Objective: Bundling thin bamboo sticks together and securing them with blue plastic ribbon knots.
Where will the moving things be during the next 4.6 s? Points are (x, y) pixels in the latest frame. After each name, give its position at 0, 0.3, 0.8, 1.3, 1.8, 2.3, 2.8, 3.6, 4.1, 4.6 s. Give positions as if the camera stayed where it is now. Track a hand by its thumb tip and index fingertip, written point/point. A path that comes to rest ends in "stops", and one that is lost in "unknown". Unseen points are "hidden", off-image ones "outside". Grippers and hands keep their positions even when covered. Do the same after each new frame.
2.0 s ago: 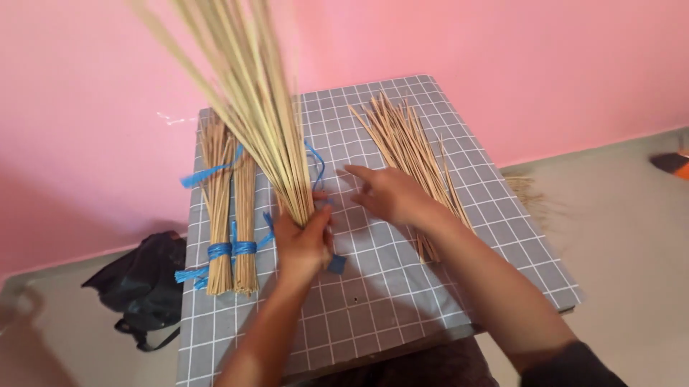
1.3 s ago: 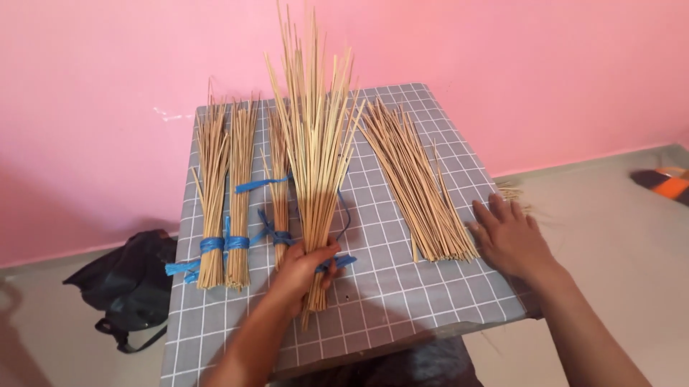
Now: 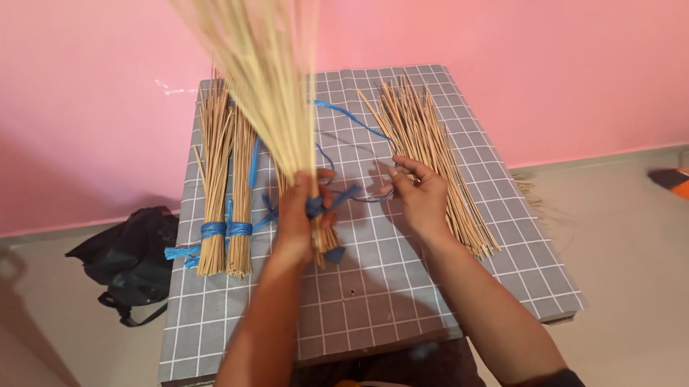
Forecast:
bundle of bamboo sticks: (285, 124) (265, 132) (166, 135) (248, 123) (308, 128) (309, 144) (289, 136) (352, 132) (305, 127) (250, 135)
blue plastic ribbon: (371, 131) (372, 137) (376, 132) (374, 148) stops
blue plastic ribbon: (315, 206) (290, 211) (248, 207) (327, 211) (337, 214) (335, 212) (340, 214) (371, 226) (369, 233) (332, 220)
left hand: (298, 173)/(331, 174) (237, 183)/(316, 169) (201, 186)/(257, 154) (323, 176)/(338, 180) (327, 173)/(349, 201) (318, 172)/(349, 195) (320, 179)/(338, 202) (379, 202)/(374, 209) (361, 192)/(363, 190) (339, 182)/(346, 182)
right hand: (391, 172)/(392, 159) (388, 171)/(391, 161) (385, 177)/(389, 170) (356, 204)/(355, 187) (347, 216)/(346, 216) (351, 218)/(348, 204) (366, 201)/(364, 189) (383, 186)/(376, 173) (366, 200)/(378, 180) (355, 214)/(357, 200)

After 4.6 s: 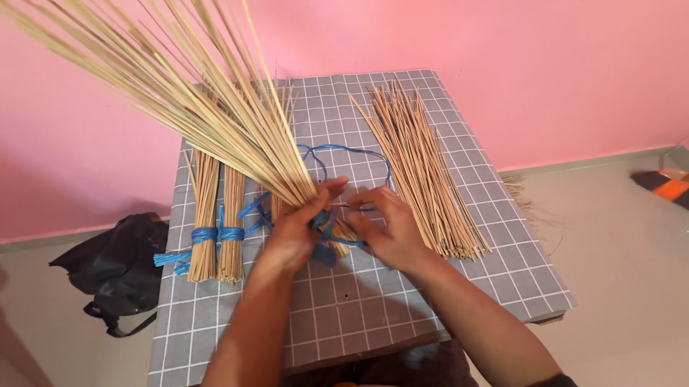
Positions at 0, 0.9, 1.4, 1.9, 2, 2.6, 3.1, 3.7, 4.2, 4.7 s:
bundle of bamboo sticks: (242, 140) (195, 167) (212, 142) (171, 183) (163, 194) (239, 153) (258, 154) (274, 151) (413, 119) (418, 140)
blue plastic ribbon: (325, 224) (316, 225) (334, 238) (337, 250) (332, 249) (360, 308) stops
left hand: (331, 186)/(339, 186) (280, 181)/(278, 170) (312, 188)/(315, 178) (234, 178)/(236, 172) (211, 180)/(211, 173) (290, 185)/(297, 182) (333, 196)/(337, 195) (344, 199)/(346, 197) (392, 262)/(381, 200) (372, 245)/(361, 214)
right hand: (348, 218)/(349, 204) (336, 244)/(335, 219) (323, 244)/(330, 208) (334, 257)/(338, 241) (336, 250)/(340, 241) (361, 206)/(354, 188) (335, 262)/(343, 218) (324, 277)/(319, 257) (388, 196)/(390, 189) (423, 191)/(447, 155)

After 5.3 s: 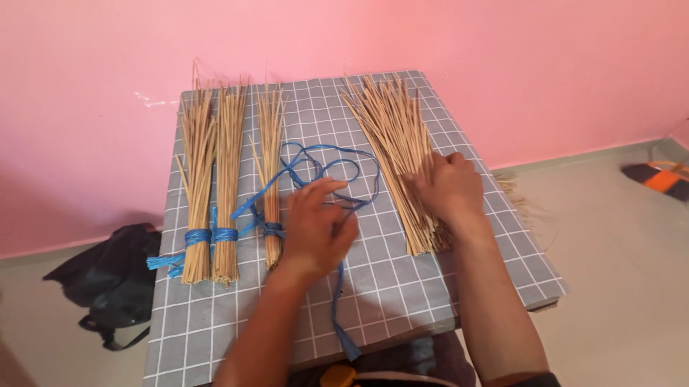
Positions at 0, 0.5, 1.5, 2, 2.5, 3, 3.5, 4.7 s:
thin bundle of bamboo sticks: (270, 177) (265, 178) (287, 176) (310, 168) (413, 169) (363, 109) (286, 152) (245, 155)
blue plastic ribbon: (355, 152) (355, 152) (355, 152) (355, 152) (305, 143) (342, 148) stops
blue plastic ribbon: (271, 228) (304, 246) (328, 224) (382, 191) (514, 158) (449, 132) (331, 213) (327, 217)
left hand: (350, 218)/(337, 228) (284, 202)/(266, 190) (315, 193)/(293, 173) (298, 172)/(258, 163) (268, 173)/(235, 175) (318, 183)/(315, 172) (320, 193)/(323, 181) (306, 179)/(306, 178)
right hand: (408, 176)/(433, 159) (412, 175)/(426, 153) (336, 241)/(319, 198) (362, 217)/(367, 180) (550, 150)/(517, 148) (452, 143)/(458, 129) (337, 225)/(315, 217) (344, 218)/(342, 213)

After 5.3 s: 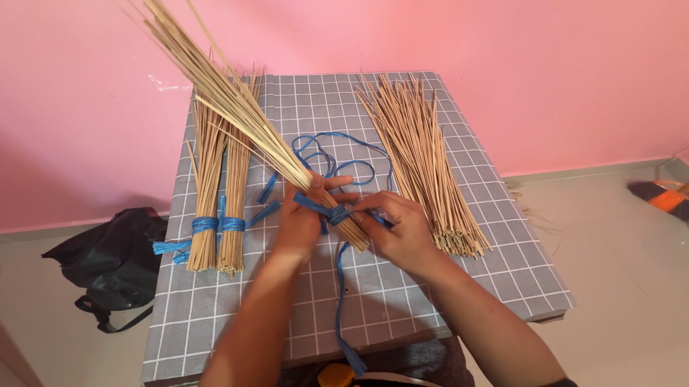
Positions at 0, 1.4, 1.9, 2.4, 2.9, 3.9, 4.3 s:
thin bundle of bamboo sticks: (267, 142) (309, 150) (293, 165) (287, 161) (288, 162) (213, 142) (259, 134)
blue plastic ribbon: (337, 214) (336, 225) (328, 212) (328, 216) (315, 225) (329, 199) (407, 175)
left hand: (315, 176)/(317, 177) (334, 180)/(334, 185) (308, 170)/(324, 181) (302, 169)/(316, 179) (287, 169)/(307, 180) (284, 168)/(298, 171) (345, 190)/(353, 193)
right hand: (354, 213)/(351, 208) (347, 222)/(345, 218) (353, 209)/(350, 211) (343, 220)/(343, 212) (341, 253)/(370, 254) (391, 205)/(399, 161) (347, 215)/(350, 181)

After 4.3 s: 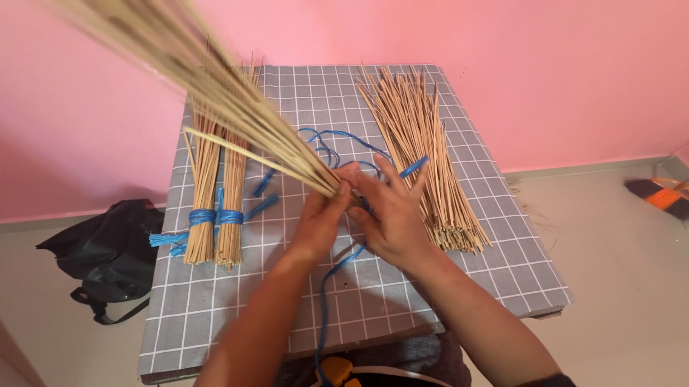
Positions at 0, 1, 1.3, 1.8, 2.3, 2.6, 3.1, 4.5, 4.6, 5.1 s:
thin bundle of bamboo sticks: (258, 127) (204, 138) (223, 134) (188, 144) (192, 152) (175, 141) (220, 133) (140, 174) (148, 161) (274, 131)
blue plastic ribbon: (409, 170) (334, 199) (344, 210) (337, 211) (327, 203) (324, 202) (334, 214) (339, 219) (347, 213) (373, 209)
left hand: (346, 185)/(354, 188) (279, 165)/(294, 167) (307, 169)/(323, 175) (269, 168)/(294, 178) (247, 159)/(269, 164) (244, 159)/(264, 164) (271, 160)/(287, 163) (196, 171)/(217, 167) (213, 167)/(235, 165) (322, 176)/(349, 171)
right hand: (348, 210)/(351, 176) (323, 225)/(337, 186) (323, 218)/(328, 191) (324, 223)/(329, 198) (333, 228)/(342, 180) (353, 199)/(343, 180) (341, 212)/(336, 203) (325, 227)/(328, 191) (335, 215)/(336, 181) (339, 230)/(335, 199)

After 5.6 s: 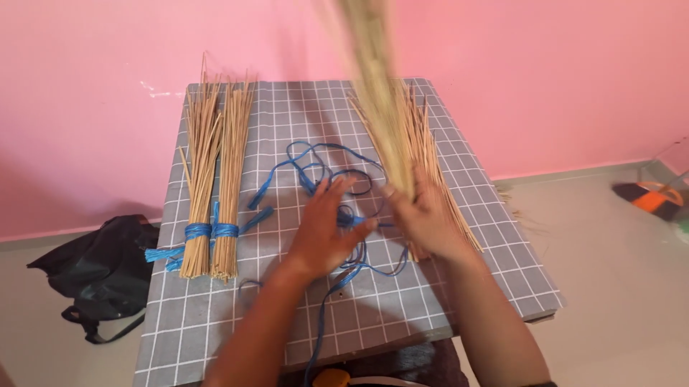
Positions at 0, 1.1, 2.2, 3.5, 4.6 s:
thin bundle of bamboo sticks: (382, 113) (433, 167) hidden hidden hidden
bundle of bamboo sticks: (229, 183) (229, 183) (233, 173) (307, 146) (282, 150)
left hand: (375, 229)/(357, 183) (344, 205)/(334, 183) (235, 208)/(224, 206) (321, 192)/(325, 180) (327, 202)/(312, 181)
right hand: (387, 185)/(392, 169) (454, 183)/(461, 189) (446, 187)/(456, 165) (357, 228)/(357, 204) (355, 223)/(352, 215)

